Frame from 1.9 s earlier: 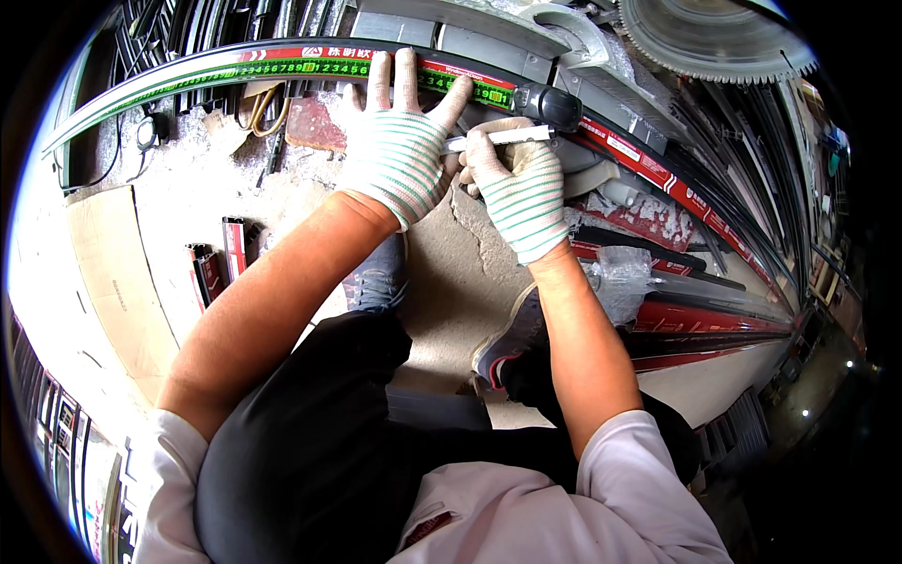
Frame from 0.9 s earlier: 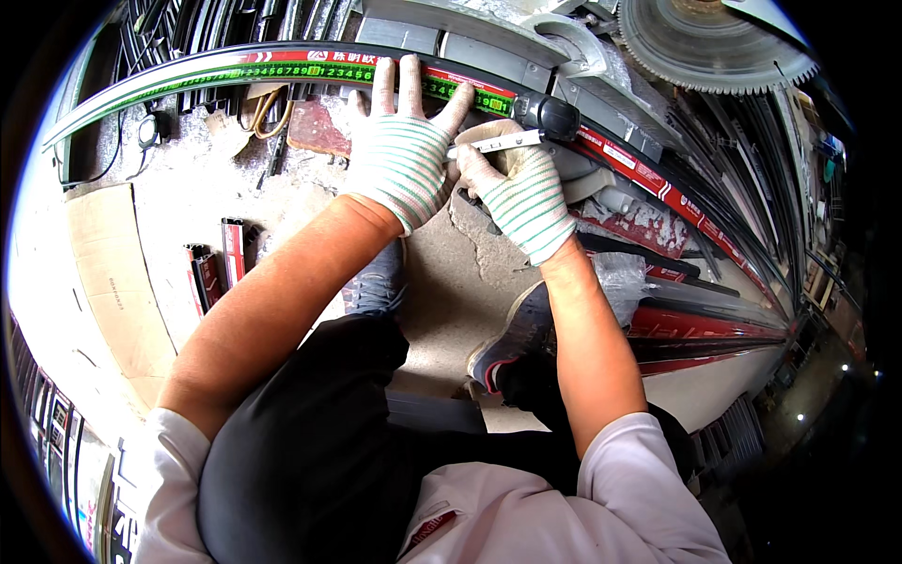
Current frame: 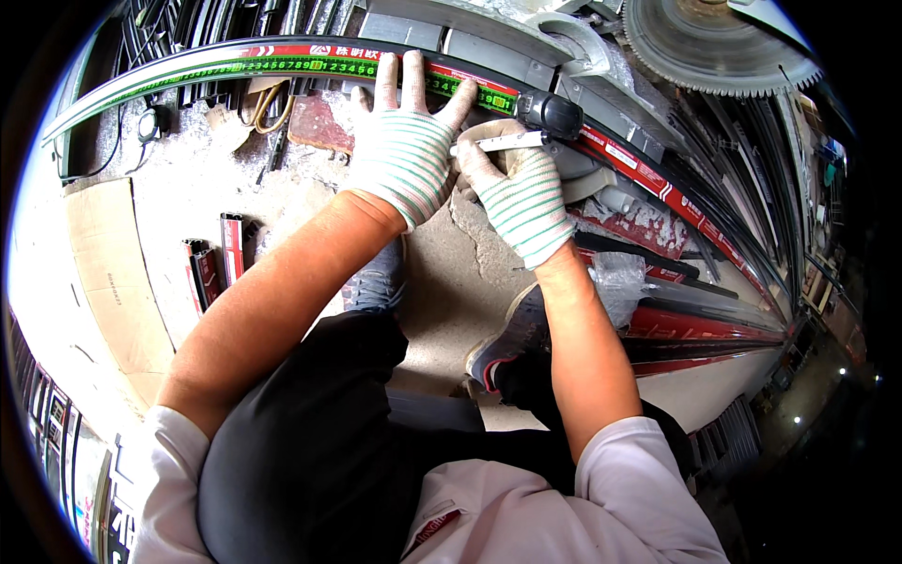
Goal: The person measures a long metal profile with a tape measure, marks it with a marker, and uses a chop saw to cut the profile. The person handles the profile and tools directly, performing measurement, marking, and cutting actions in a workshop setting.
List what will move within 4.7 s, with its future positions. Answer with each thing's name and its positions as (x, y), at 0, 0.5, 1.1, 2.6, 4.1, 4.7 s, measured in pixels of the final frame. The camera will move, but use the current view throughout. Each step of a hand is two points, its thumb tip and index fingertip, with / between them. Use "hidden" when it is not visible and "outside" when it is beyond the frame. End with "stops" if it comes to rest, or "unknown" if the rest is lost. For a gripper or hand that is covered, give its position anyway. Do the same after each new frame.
white marker pen: (505, 142) (566, 131) (532, 58) (512, 58) stops
right hand: (463, 147)/(466, 144) (524, 120)/(527, 121) (490, 69)/(495, 52) (483, 73)/(484, 64) stops

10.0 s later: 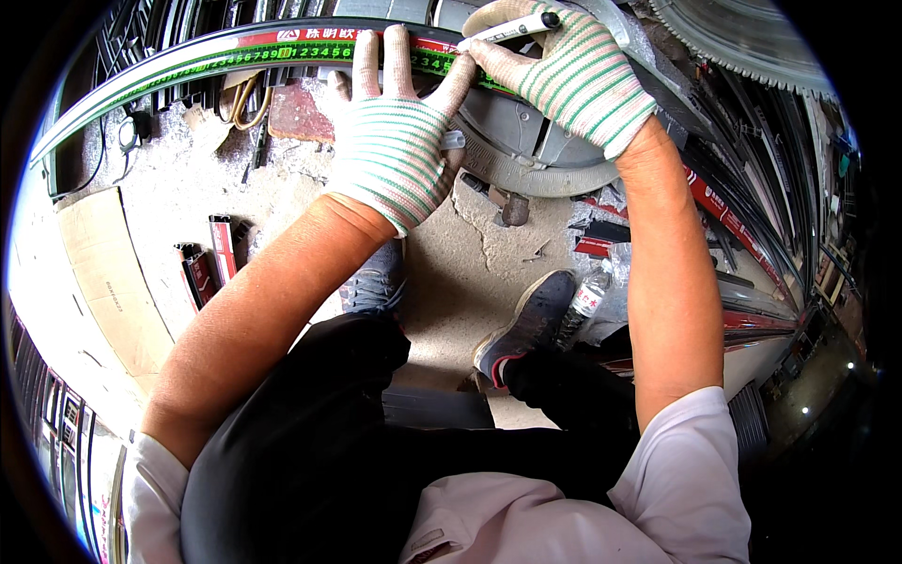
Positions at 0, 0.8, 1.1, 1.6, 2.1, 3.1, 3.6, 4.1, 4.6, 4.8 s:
white marker pen: hidden (513, 26) (513, 23) (558, 50) (571, 98) (441, 228) (447, 219) (493, 132) (459, 80) (455, 78)
clear marker cap: (452, 140) (453, 138) (452, 138) (453, 139) (452, 138) (368, 211) (365, 209) (368, 209) (339, 154) (346, 133)
tape measure with green blade: (286, 52) (287, 51) (286, 52) (288, 52) (284, 52) (261, 203) (253, 181) (226, 178) stops
left hand: (440, 138)/(478, 54) (440, 138)/(481, 53) (439, 137)/(482, 52) (440, 138)/(477, 55) (440, 135)/(475, 54) (369, 204)/(373, 183) (368, 209)/(369, 185) (369, 200)/(379, 178) (351, 133)/(368, 88) (355, 117)/(365, 90)

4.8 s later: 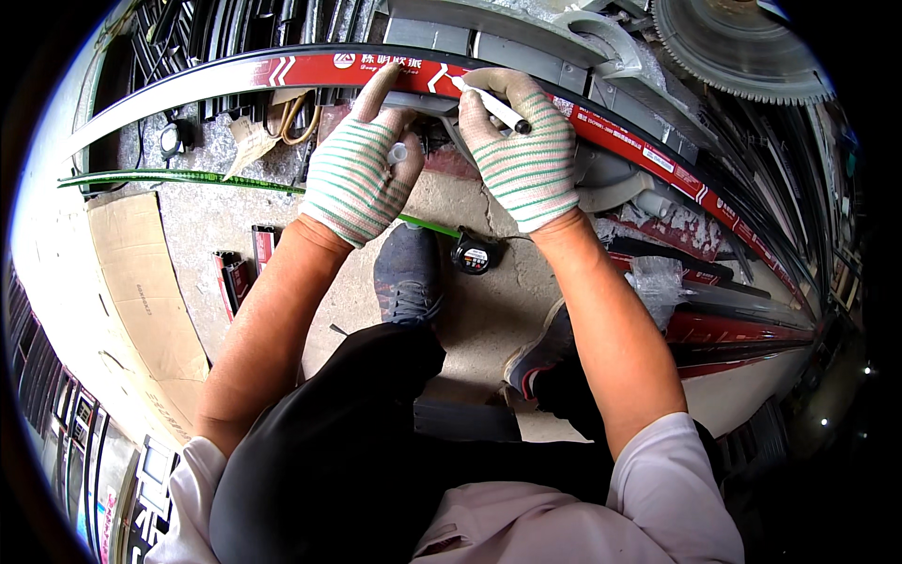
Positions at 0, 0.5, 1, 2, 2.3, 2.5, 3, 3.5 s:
white marker pen: (495, 106) (503, 99) (510, 101) (542, 147) (534, 162) (530, 170) (507, 213) (475, 229)
clear marker cap: (397, 152) (416, 156) (421, 155) (417, 161) (428, 173) (433, 180) (446, 217) (432, 239)
left hand: (406, 138)/(414, 114) (414, 147)/(406, 139) (418, 149)/(408, 143) (417, 148)/(426, 118) (426, 168)/(434, 129) (430, 177)/(435, 137) (442, 225)/(436, 198) (424, 251)/(414, 235)
right hand: (469, 100)/(474, 84) (472, 92)/(479, 83) (479, 91)/(486, 90) (536, 124)/(517, 133) (526, 140)/(509, 150) (511, 152)/(501, 160) (471, 214)/(473, 211) (444, 226)/(443, 230)

